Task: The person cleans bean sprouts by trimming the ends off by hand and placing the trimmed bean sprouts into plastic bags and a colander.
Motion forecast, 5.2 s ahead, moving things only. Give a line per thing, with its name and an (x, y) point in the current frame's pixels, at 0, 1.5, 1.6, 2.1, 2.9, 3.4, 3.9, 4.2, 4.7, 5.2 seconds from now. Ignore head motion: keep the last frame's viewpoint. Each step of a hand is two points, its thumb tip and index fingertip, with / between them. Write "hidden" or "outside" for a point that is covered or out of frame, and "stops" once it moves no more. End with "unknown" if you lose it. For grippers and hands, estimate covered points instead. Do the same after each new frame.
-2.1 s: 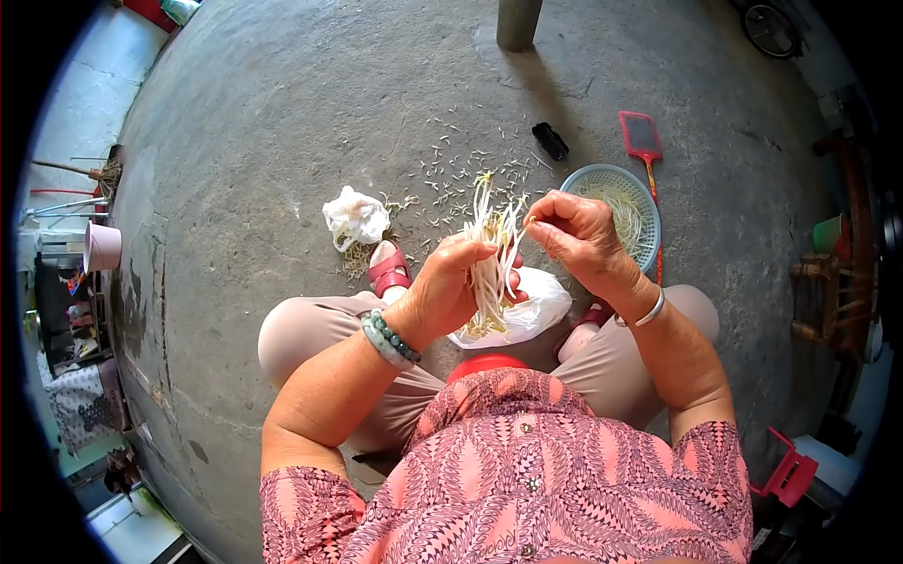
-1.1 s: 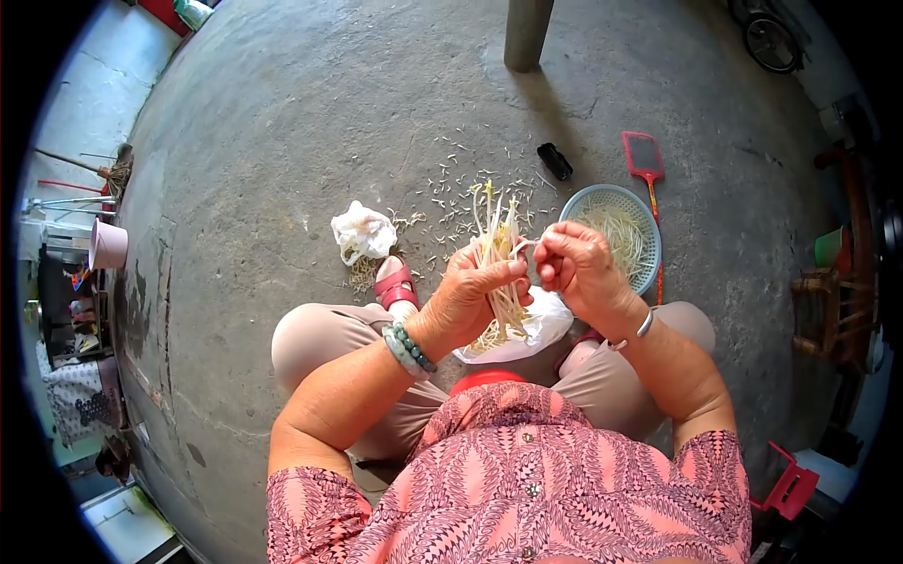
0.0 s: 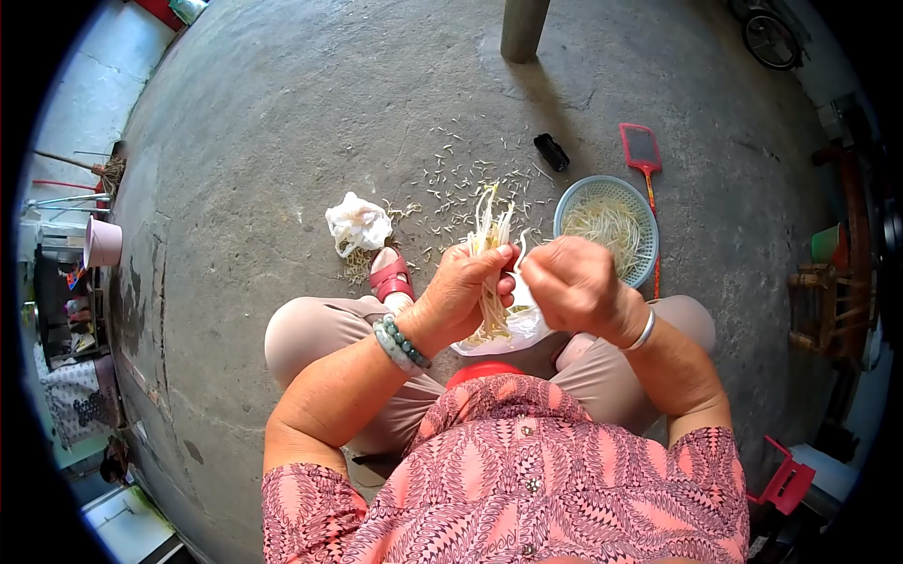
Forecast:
left hand: (508, 246)/(515, 251) (503, 261)/(523, 252) (497, 260)/(527, 251) (512, 272)/(521, 273) (505, 268)/(525, 262) (499, 267)/(529, 263) (512, 271)/(531, 274) (506, 265)/(530, 272) (508, 255)/(514, 266) (500, 252)/(502, 264)
right hand: (534, 277)/(533, 268) (523, 224)/(516, 230) (528, 227)/(522, 232) (529, 235)/(522, 217) (553, 192)/(561, 188) (522, 246)/(519, 239) (519, 259)/(523, 256) (531, 242)/(531, 245) (543, 231)/(531, 229) (551, 230)/(549, 210)

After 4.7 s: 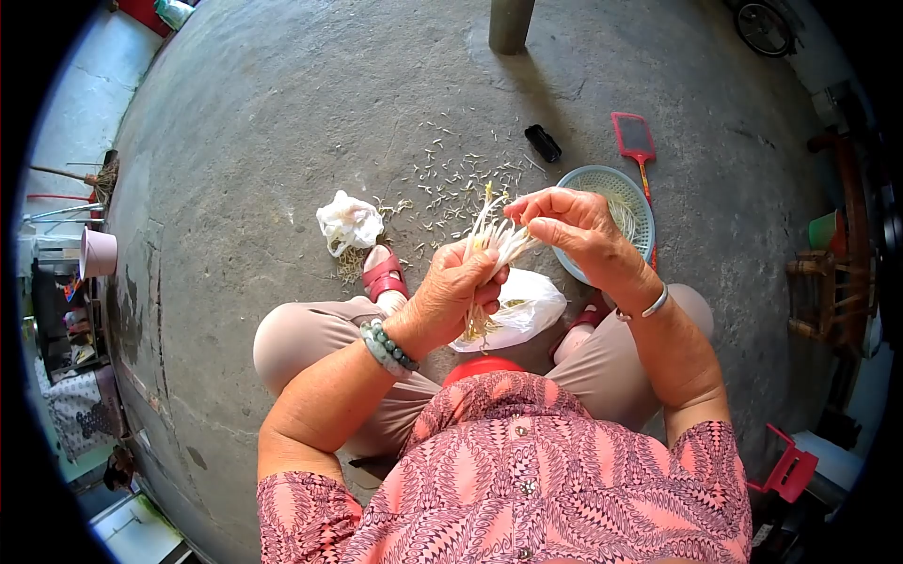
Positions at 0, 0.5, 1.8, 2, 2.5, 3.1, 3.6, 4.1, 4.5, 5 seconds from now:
bunch of bean sprouts: (485, 264) (482, 259) (480, 260) (480, 257) (482, 262) (486, 267) (494, 278) (497, 278) stops
left hand: (497, 250)/(504, 261) (490, 248)/(492, 260) (493, 249)/(497, 255) (490, 247)/(498, 251) (495, 252)/(497, 260) (496, 260)/(506, 273) (513, 283)/(524, 283) (512, 288)/(519, 294) (516, 288)/(518, 297) (517, 289)/(522, 288)
right hand: (532, 224)/(520, 223) (542, 223)/(538, 202) (542, 191)/(544, 188) (536, 198)/(525, 178) (524, 229)/(532, 228) (525, 219)/(518, 209) (528, 222)/(520, 225) (530, 243)/(525, 246) (528, 258)/(523, 261) (523, 268)/(524, 267)

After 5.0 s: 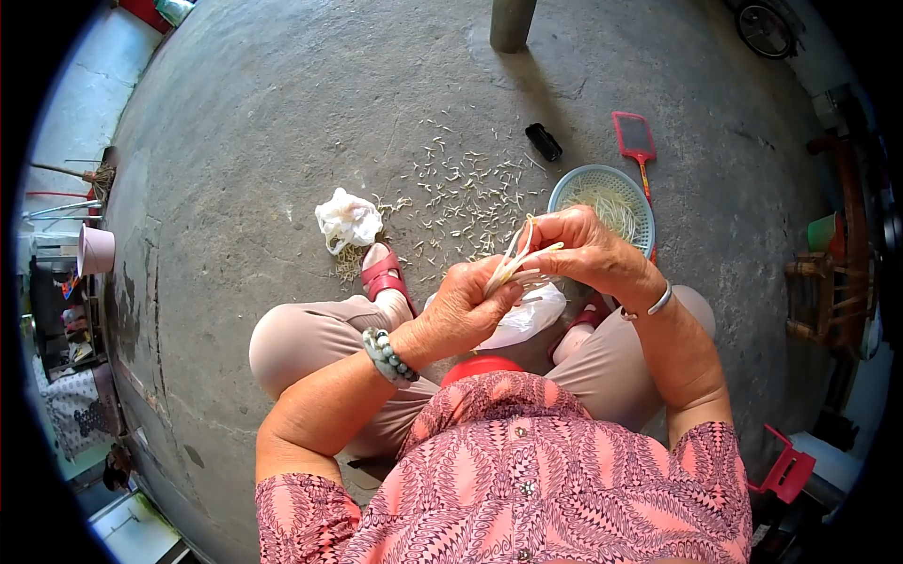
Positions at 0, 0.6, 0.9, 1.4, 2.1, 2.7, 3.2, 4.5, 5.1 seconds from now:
left hand: (520, 289)/(524, 288) (519, 281)/(519, 293) (517, 279)/(518, 293) (517, 284)/(521, 300) (524, 284)/(515, 310) (523, 287)/(518, 309) (526, 290)/(519, 310) (509, 269)/(519, 287) (530, 297)/(530, 312)
right hand: (526, 267)/(527, 267) (542, 249)/(538, 244) (547, 235)/(549, 233) (538, 237)/(536, 223) (518, 268)/(521, 264) (533, 250)/(531, 250) (519, 276)/(521, 270) (563, 175)/(535, 179) (526, 241)/(517, 233)

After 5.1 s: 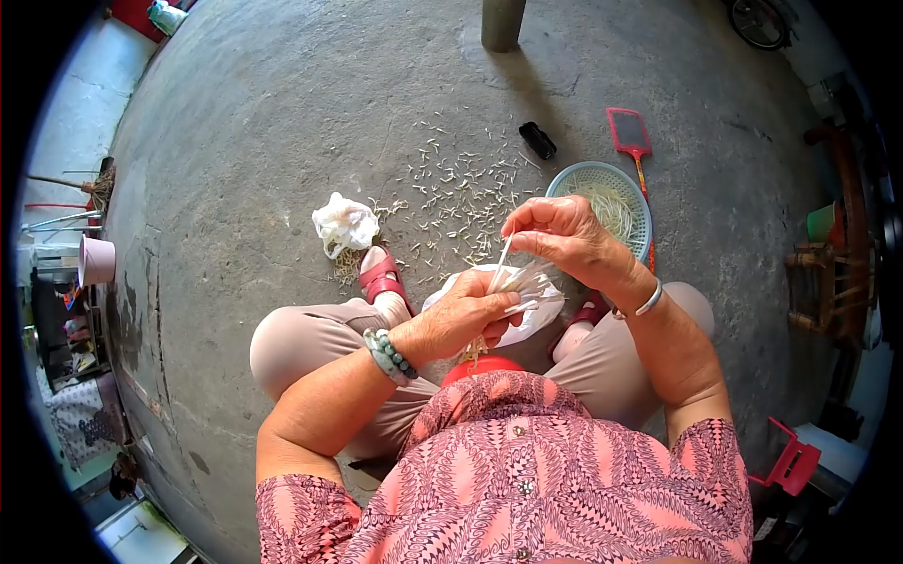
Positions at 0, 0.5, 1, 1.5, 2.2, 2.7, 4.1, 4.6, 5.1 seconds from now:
bunch of bean sprouts: (499, 292) (502, 290) (507, 270) (538, 290) (498, 233) (494, 223) (480, 212) (469, 197) (488, 207)
left hand: (521, 297)/(523, 311) (519, 296)/(519, 311) (509, 259)/(527, 262) (559, 254)/(571, 256) (478, 206)/(504, 184) (484, 198)/(498, 168) (486, 200)/(485, 182) (451, 181)/(450, 162) (470, 196)/(475, 164)
right hand: (515, 241)/(506, 234) (533, 202)/(548, 209) (549, 193)/(513, 196) (532, 215)/(516, 226) (554, 240)/(551, 217) (519, 253)/(519, 269) (533, 232)/(535, 234) (545, 256)/(557, 261) (563, 224)/(556, 212)

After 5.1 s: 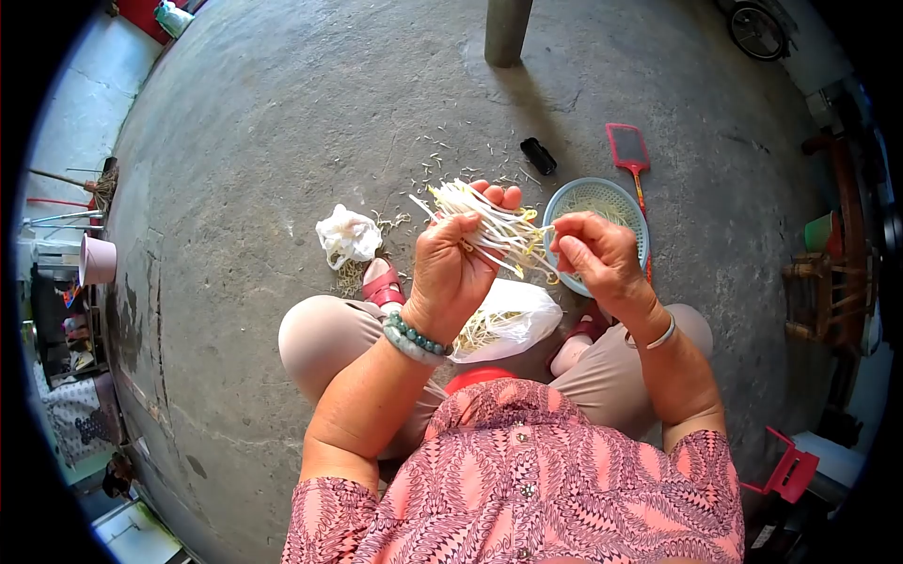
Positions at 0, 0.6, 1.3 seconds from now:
left hand: (475, 217)/(480, 185) (497, 226)/(501, 196) (450, 213)/(461, 177)
right hand: (562, 243)/(556, 232) (541, 252)/(542, 247) (549, 248)/(545, 230)

